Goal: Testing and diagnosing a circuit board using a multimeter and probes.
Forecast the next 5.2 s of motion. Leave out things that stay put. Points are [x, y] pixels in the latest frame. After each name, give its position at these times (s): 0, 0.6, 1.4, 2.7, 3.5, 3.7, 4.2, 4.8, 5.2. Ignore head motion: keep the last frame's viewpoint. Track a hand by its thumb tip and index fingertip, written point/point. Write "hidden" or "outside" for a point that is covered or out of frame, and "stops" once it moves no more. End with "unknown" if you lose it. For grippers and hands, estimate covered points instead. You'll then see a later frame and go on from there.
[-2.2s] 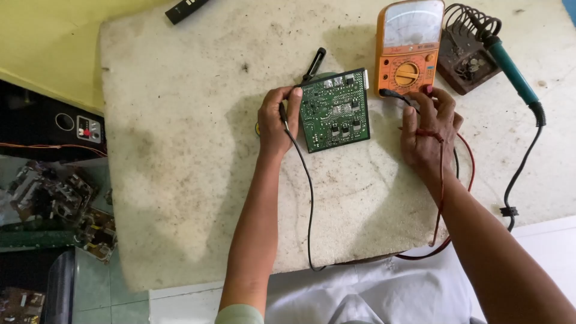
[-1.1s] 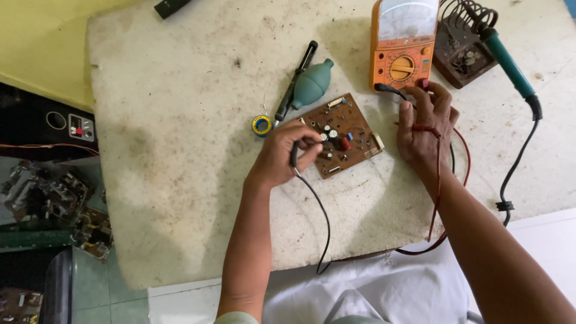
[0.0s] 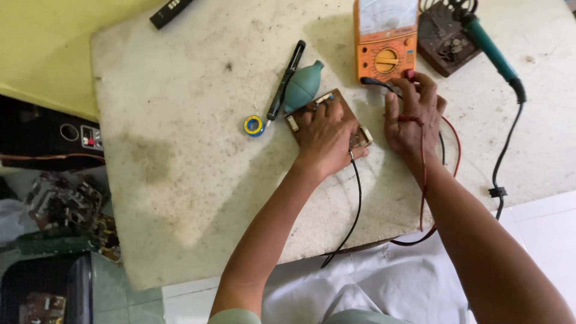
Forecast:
green and brown circuit board: [329, 124] [325, 123] [335, 121] [330, 130] [329, 143] [333, 151] [351, 193] [346, 190] [339, 187]
black multimeter probe: [350, 149] [358, 148] [359, 157] [330, 102] [317, 120] [319, 146] [329, 204] stops
red multimeter probe: [405, 119] [405, 119] [405, 120] [407, 119] [414, 135] [413, 159] [401, 220] [410, 195] [397, 188]
left hand: [366, 152]/[350, 135] [364, 147]/[351, 127] [366, 151]/[355, 136] [333, 94]/[337, 102] [336, 121]/[339, 110] [343, 142]/[343, 128] [352, 205]/[358, 200] [360, 208]/[356, 205] [355, 202]/[354, 199]
right hand: [389, 94]/[393, 82] [390, 94]/[395, 81] [389, 95]/[396, 83] [390, 95]/[395, 83] [406, 101]/[399, 87] [395, 128]/[371, 126] [376, 203]/[354, 188] [373, 199]/[378, 197] [363, 196]/[370, 195]

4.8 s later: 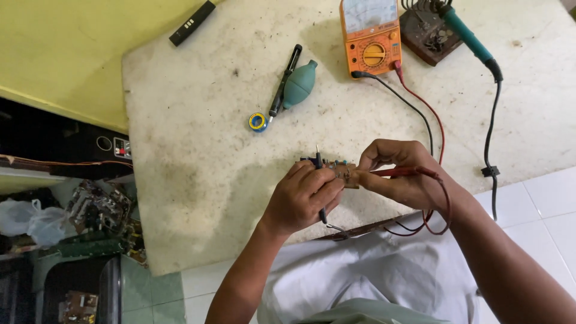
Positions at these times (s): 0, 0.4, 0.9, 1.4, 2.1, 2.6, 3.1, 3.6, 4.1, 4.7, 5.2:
green and brown circuit board: [335, 171] [327, 169] [332, 147] [317, 131] [321, 133] [310, 131] [317, 131] [318, 131] [317, 129] stops
black multimeter probe: [320, 184] [318, 182] [309, 137] [304, 122] [315, 120] [274, 138] [290, 98] [295, 91] [286, 96] [342, 168] [376, 144]
red multimeter probe: [392, 172] [377, 165] [379, 110] [358, 106] stops
teal rubber blower bulb: [300, 85] [300, 85] [300, 85] [300, 85] [300, 85] [300, 85] [301, 83] [313, 91] stops
left hand: [344, 184]/[341, 182] [340, 179]/[339, 177] [333, 134]/[333, 120] [321, 107]/[319, 90] [329, 105]/[321, 95] [285, 119]/[277, 106] [301, 92]/[292, 70] [300, 93]/[307, 94] [291, 85]/[296, 80] [339, 172]/[331, 169] [288, 121]/[277, 101]
right hand: [359, 178]/[363, 176] [349, 174]/[355, 174] [348, 113]/[358, 113] [357, 108]/[367, 103] [405, 120]/[369, 100] [353, 135]/[360, 122] [337, 152]/[349, 131] [339, 152]/[349, 125] [338, 152]/[348, 121] [339, 175]/[330, 150] [358, 134]/[361, 128]

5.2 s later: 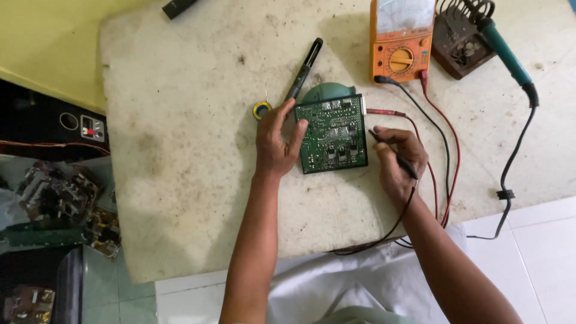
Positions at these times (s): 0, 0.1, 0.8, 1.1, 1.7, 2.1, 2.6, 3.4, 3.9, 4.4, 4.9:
black multimeter probe: [396, 156] [391, 157] [383, 153] [383, 153] [386, 152] [383, 156] [375, 152] [370, 154] stops
right hand: [377, 143]/[381, 137] [372, 147]/[374, 141] [367, 146]/[365, 140] [366, 145]/[366, 137] [366, 144]/[367, 136] [364, 145]/[364, 139] [359, 145]/[359, 138] [356, 149]/[354, 140] stops

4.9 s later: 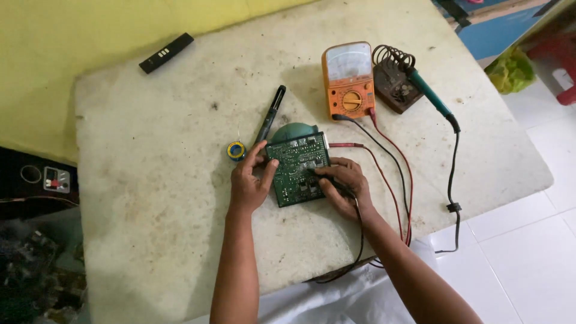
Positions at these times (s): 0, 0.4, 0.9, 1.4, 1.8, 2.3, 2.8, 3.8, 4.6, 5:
black multimeter probe: [335, 182] [336, 182] [331, 184] [330, 182] [328, 184] [325, 183] [325, 182] [322, 184] [319, 186] [326, 186]
right hand: [323, 181]/[318, 171] [324, 181]/[320, 171] [317, 184]/[319, 175] [319, 183]/[319, 174] [314, 186]/[313, 176] [313, 185]/[313, 175] [312, 186]/[312, 174] [308, 185]/[308, 174] [303, 188]/[302, 181] [309, 187]/[308, 180]

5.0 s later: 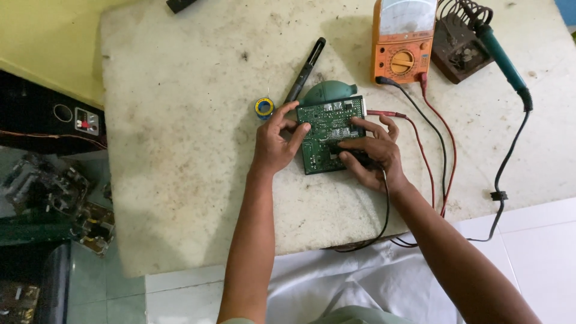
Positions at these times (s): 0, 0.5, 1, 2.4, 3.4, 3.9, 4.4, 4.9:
black multimeter probe: [358, 156] [358, 158] [362, 160] [366, 160] [370, 159] [375, 157] [375, 158] [382, 146]
right hand: [340, 155]/[340, 147] [339, 157]/[339, 149] [341, 158]/[343, 151] [346, 157]/[346, 149] [349, 152]/[349, 147] [354, 149]/[353, 146] [354, 149]/[353, 145] [365, 136]/[360, 128]

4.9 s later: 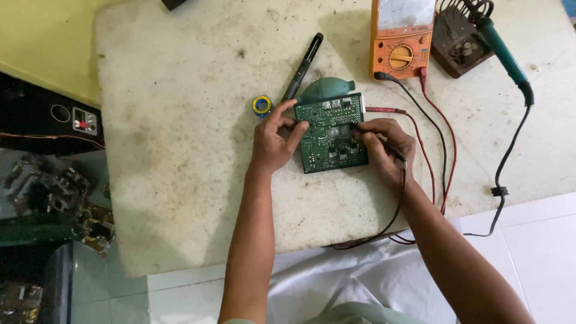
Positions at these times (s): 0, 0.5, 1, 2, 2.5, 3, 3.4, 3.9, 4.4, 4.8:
black multimeter probe: [382, 143] [399, 131] stops
right hand: [364, 133]/[359, 125] [373, 136]/[370, 132] [372, 138]/[367, 134] [374, 138]/[368, 135] [373, 137]/[368, 135] [376, 146]/[370, 141] [374, 142]/[370, 142] [380, 141]/[375, 141] [377, 139]/[373, 139] [375, 139]/[372, 140]

